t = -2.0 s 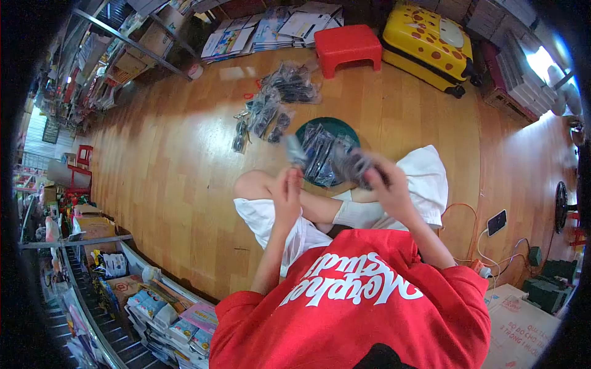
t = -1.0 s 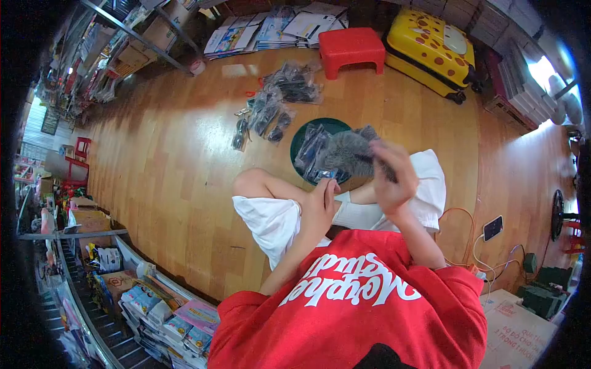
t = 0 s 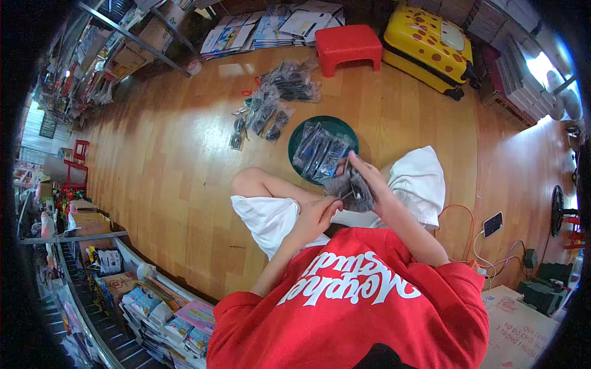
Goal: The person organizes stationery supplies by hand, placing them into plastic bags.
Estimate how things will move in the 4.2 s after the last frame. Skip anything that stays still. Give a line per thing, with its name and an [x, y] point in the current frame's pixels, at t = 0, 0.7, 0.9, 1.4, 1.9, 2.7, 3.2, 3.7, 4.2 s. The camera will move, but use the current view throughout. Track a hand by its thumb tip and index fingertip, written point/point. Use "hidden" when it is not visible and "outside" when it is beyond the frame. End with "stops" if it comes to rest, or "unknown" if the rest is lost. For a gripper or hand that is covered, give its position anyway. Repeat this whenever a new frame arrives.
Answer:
grey cleaning cloth: [351, 188] [339, 182] [340, 181] [399, 128] [327, 186] [358, 190] [395, 135] [393, 127] [403, 119]
round green plastic basket: [322, 149] [322, 149] [322, 149] [322, 149] [322, 149] [322, 149] [322, 149] [328, 131] [328, 127]
metal display hook: hidden hidden hidden [309, 180] [323, 201] [348, 176] hidden hidden hidden
left hand: [335, 207]/[337, 207] [324, 205]/[327, 208] [328, 206]/[330, 210] [303, 200]/[311, 210] [319, 205]/[322, 215] [345, 199]/[344, 199] [280, 166]/[274, 158] [298, 127]/[296, 130] [303, 125]/[300, 126]
right hand: [354, 157]/[342, 163] [340, 181]/[332, 165] [346, 174]/[336, 165] [413, 121]/[403, 113] [336, 194]/[323, 169] [347, 192]/[350, 188] [391, 120]/[392, 120] [391, 121]/[395, 116] [400, 109]/[405, 107]

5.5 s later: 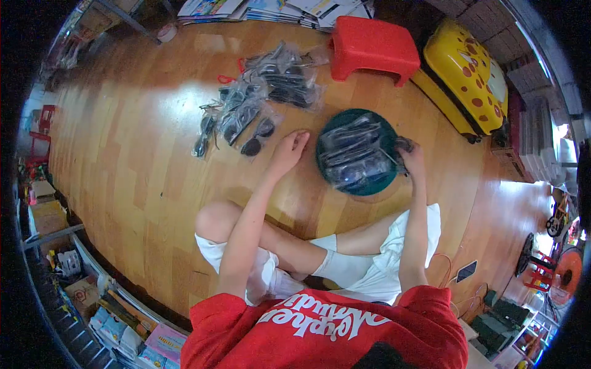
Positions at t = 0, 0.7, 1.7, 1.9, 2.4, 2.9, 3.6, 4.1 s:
grey cleaning cloth: [404, 151] [424, 147] [348, 138] [321, 145] [330, 148] [339, 142] [307, 156] [304, 165]
round green plastic basket: [358, 152] [372, 141] stops
round sunglasses in clear bag: [259, 137] [274, 134] [337, 170] [315, 125] [325, 132] [311, 128] [293, 123] [299, 124]
left hand: [306, 138]/[305, 135] [278, 143]/[269, 136] [334, 168]/[333, 151] [317, 158]/[311, 136] [322, 160]/[320, 140] [330, 168]/[331, 152] [286, 147]/[298, 143] [297, 140]/[307, 136]
right hand: [398, 148]/[398, 138] [418, 140]/[423, 136] [345, 145]/[359, 112] [325, 168]/[327, 137] [327, 156]/[342, 133] [334, 151]/[343, 119] [300, 188]/[290, 156] [299, 194]/[291, 161]

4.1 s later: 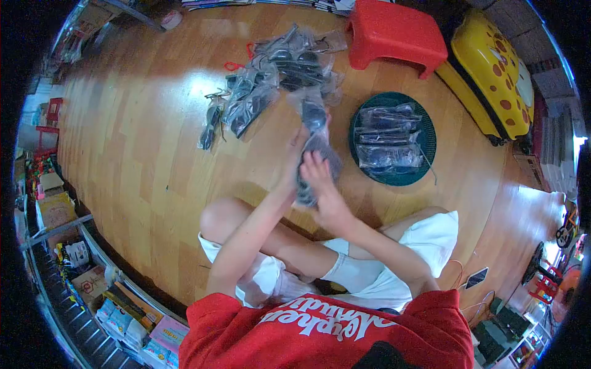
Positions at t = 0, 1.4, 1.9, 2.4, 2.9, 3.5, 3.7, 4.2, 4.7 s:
grey cleaning cloth: [318, 166] [340, 177] [320, 160] [322, 156] [329, 153] [324, 165] [348, 161] [410, 148] [429, 134]
round sunglasses in clear bag: [313, 118] [318, 166] [314, 157] [310, 148] [306, 140] [291, 136] [287, 135] [378, 124] [383, 126]
left hand: [310, 137]/[321, 131] [314, 120]/[334, 117] [302, 132]/[324, 125] [301, 133]/[319, 124] [297, 124]/[320, 109] [257, 105]/[275, 85] [255, 107]/[271, 86] [207, 119]/[188, 115] [224, 134]/[209, 133]
right hand: [310, 197]/[303, 163] [327, 170]/[323, 167] [317, 182]/[317, 144] [320, 177]/[327, 136] [321, 178]/[331, 135] [328, 177]/[324, 143] [342, 160]/[350, 128] [399, 152]/[404, 141] [422, 131]/[429, 117]

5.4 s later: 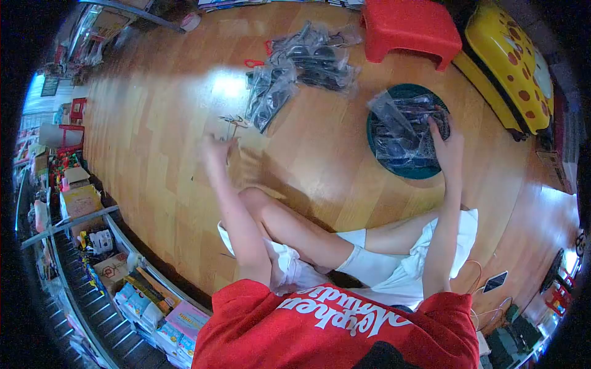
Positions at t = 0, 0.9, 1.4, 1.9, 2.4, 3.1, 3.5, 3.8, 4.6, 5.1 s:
grey cleaning cloth: [440, 127] [354, 137] [381, 131] [385, 127] [378, 140] [365, 137] [341, 163] [369, 147] [367, 153] [327, 178]
dark sunglasses in clear bag: [271, 108] [366, 104] [373, 153] [378, 92] [340, 113] [348, 117] [352, 119] [359, 140] [363, 172] [310, 117]
left hand: [230, 136]/[214, 130] [340, 140]/[353, 135] [360, 142]/[370, 130] [360, 134]/[368, 122] [339, 111]/[346, 104] [356, 142]/[366, 136] [336, 136]/[350, 134] [355, 139]/[364, 135] [356, 147]/[364, 142] [293, 109]/[304, 102]
right hand: [431, 119]/[437, 109] [351, 168]/[346, 133] [376, 143]/[382, 107] [382, 132]/[387, 105] [365, 137]/[369, 126] [356, 148]/[372, 113] [338, 172]/[342, 133] [363, 154]/[369, 120] [369, 152]/[364, 124] [330, 187]/[316, 163]

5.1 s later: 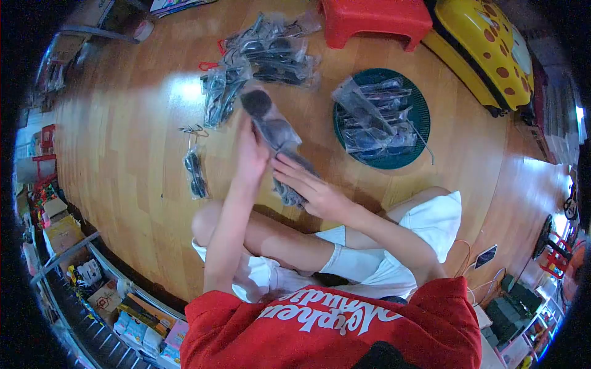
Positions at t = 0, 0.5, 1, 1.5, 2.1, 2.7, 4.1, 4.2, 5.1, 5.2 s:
grey cleaning cloth: [294, 183] [367, 145] [420, 118] [433, 105] [397, 117] [329, 161] [385, 146] [377, 153] [325, 220] [318, 219]
dark sunglasses in clear bag: [269, 118] [333, 101] [386, 104] stops
black sunglasses in clear bag: [195, 173] [195, 173] [195, 173] [220, 173] [223, 156] [302, 150] [361, 138] [352, 140] [332, 183] [337, 194]
metal wire hook: [193, 132] [193, 132] [193, 132] [193, 132] [236, 122] [286, 114] [193, 142] [197, 140] stops
left hand: [249, 111]/[261, 101] [274, 104]/[278, 92] [201, 168]/[182, 164] [228, 158]/[215, 157] [217, 136]/[217, 139] [272, 119]/[266, 115] [191, 146]/[187, 154] [195, 131]/[181, 136] [298, 196]/[318, 186] [301, 208]/[319, 194]
right hand: [299, 192]/[279, 169] [351, 136]/[353, 127] [410, 111]/[415, 102] [422, 99]/[425, 91] [384, 109]/[388, 98] [324, 163]/[308, 141] [380, 121]/[367, 130] [369, 123]/[361, 129] [305, 241]/[305, 205] [310, 232]/[315, 198]

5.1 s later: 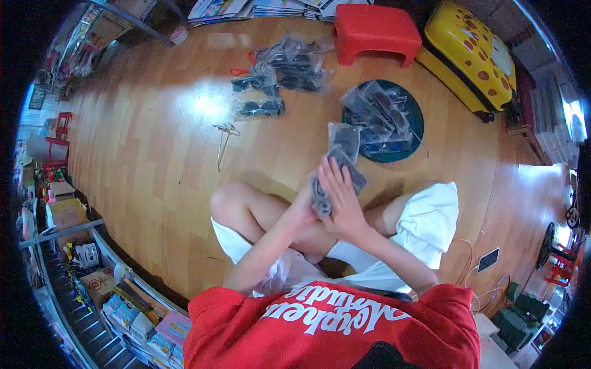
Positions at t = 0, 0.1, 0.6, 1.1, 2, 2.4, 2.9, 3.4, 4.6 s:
grey cleaning cloth: [336, 180] [331, 176] [336, 198] [331, 202] [334, 189] [355, 158] [355, 194] [328, 222] [334, 201]
black sunglasses in clear bag: [343, 145] [347, 150] [335, 185] hidden hidden [344, 206] [337, 205] [331, 233] [332, 231]
left hand: [313, 168]/[330, 164] [315, 177]/[331, 170] [321, 195]/[336, 185] [322, 202]/[337, 193] [328, 202]/[343, 197] [335, 203]/[344, 192] [336, 204]/[334, 182] [323, 205]/[339, 191] [324, 199]/[339, 191]
right hand: [318, 201]/[321, 164] [324, 191]/[330, 155] [335, 189]/[349, 161] [334, 206]/[337, 176] [335, 195]/[342, 166] [353, 156]/[359, 141] [348, 198]/[355, 169] [334, 226]/[333, 201] [339, 210]/[331, 191]

